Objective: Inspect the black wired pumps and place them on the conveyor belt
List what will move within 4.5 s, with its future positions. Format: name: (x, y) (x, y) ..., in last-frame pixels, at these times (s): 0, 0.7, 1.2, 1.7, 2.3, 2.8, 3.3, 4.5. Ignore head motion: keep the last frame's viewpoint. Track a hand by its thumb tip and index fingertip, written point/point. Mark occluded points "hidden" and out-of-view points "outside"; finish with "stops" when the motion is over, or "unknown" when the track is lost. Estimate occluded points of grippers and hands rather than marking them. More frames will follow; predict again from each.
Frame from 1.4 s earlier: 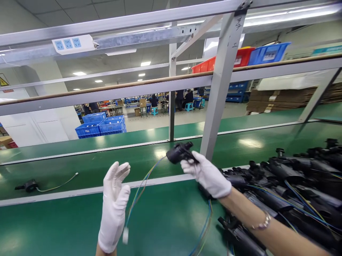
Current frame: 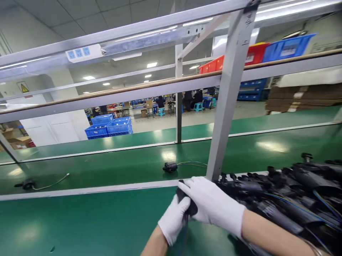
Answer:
black wired pump: (187, 199) (166, 196) (167, 200) (173, 199) (191, 218) (197, 226) (199, 221) (202, 217)
left hand: (189, 194)/(188, 189) (156, 187)/(178, 189) (157, 190)/(182, 196) (162, 189)/(187, 199) (176, 201)/(207, 237) (175, 206)/(207, 229) (201, 224)/(199, 214) (211, 232)/(187, 198)

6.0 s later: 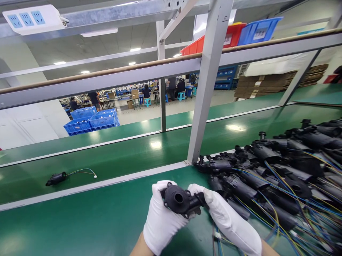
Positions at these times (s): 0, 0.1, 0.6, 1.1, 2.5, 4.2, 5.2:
black wired pump: (181, 200) (180, 200) (179, 200) (177, 193) (59, 179) stops
black wired pump: hidden hidden hidden hidden (217, 199) (169, 194) (190, 205)
left hand: (191, 210)/(169, 187) (191, 210)/(169, 187) (193, 210)/(169, 187) (137, 179)/(129, 162) (159, 183)/(156, 172) (152, 180)/(185, 193) (209, 228)/(182, 182)
right hand: (203, 191)/(197, 209) (203, 191)/(197, 208) (195, 194)/(196, 207) (192, 186)/(192, 198) (204, 197)/(212, 196) unknown

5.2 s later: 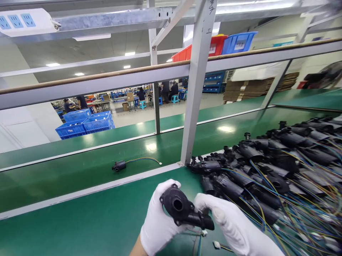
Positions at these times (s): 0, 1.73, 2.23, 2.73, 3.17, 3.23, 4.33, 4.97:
black wired pump: (181, 206) (179, 204) (177, 200) (174, 197) (175, 201) (176, 204) (176, 202) (174, 201)
left hand: (198, 227)/(174, 184) (198, 227)/(173, 184) (200, 226)/(172, 184) (195, 217)/(170, 181) (188, 209)/(168, 181) (190, 213)/(169, 182) (193, 219)/(169, 182) (192, 217)/(169, 182)
right hand: (212, 211)/(204, 222) (207, 214)/(194, 224) unknown

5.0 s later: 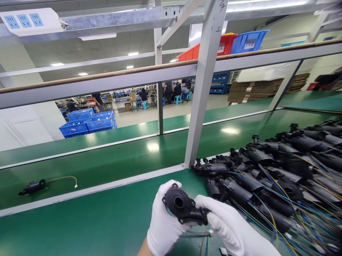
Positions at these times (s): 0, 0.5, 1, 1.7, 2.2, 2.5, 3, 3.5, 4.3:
black wired pump: (182, 205) (181, 203) (182, 203) (187, 209) (175, 181) (156, 171) (135, 146) (136, 163) (136, 163)
left hand: (200, 222)/(174, 184) (198, 216)/(175, 184) (203, 221)/(175, 184) (144, 181)/(138, 164) (124, 175)/(125, 169) (126, 189)/(128, 188) (128, 191)/(130, 189) (127, 191)/(129, 189) (165, 203)/(169, 204)
right hand: (209, 217)/(195, 222) (202, 211)/(194, 218) (199, 210)/(198, 219) (199, 211)/(204, 217) (191, 167)/(196, 185) (177, 158)/(183, 171) (143, 146)/(146, 146) (151, 163)/(155, 162) (241, 196)/(232, 178)

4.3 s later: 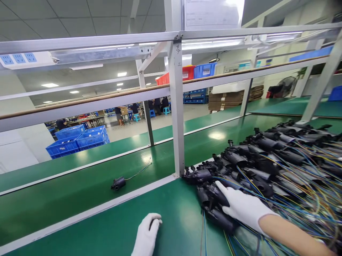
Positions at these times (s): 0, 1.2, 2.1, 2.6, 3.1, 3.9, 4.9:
black wired pump: (218, 193) (136, 187) (126, 199) (129, 208) (133, 204) (151, 206) (147, 204)
left hand: (157, 218)/(161, 219) (133, 186)/(136, 180) (123, 190)/(142, 185) (125, 197)/(147, 187) (125, 193)/(147, 188) (174, 220)/(142, 190) (174, 216)/(142, 186)
right hand: (225, 200)/(216, 183) (167, 201)/(161, 194) unknown

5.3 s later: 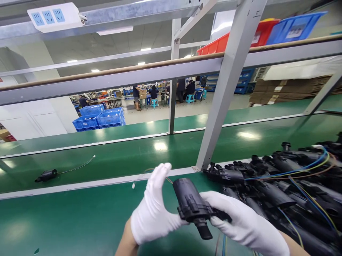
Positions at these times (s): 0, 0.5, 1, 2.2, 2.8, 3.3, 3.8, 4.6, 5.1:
black wired pump: (192, 203) (196, 159) (177, 153) (124, 168) stops
black wired pump: (228, 175) (228, 175) (228, 175) (225, 174) (165, 175) (168, 183) (169, 190) (191, 200) (195, 202)
left hand: (189, 218)/(167, 169) (153, 186)/(136, 159) (158, 183)/(147, 161) (200, 187)/(210, 196) (160, 174)/(166, 166) (157, 173)/(172, 171) (156, 176)/(183, 182) (208, 217)/(171, 166) (211, 221)/(173, 168)
right hand: (207, 218)/(194, 207) (209, 153)/(207, 168) (170, 153)/(172, 150) (219, 151)/(222, 154) (194, 198)/(195, 209) (194, 213)/(202, 221) (195, 233)/(209, 242) (224, 206)/(207, 211) (226, 210)/(209, 213)

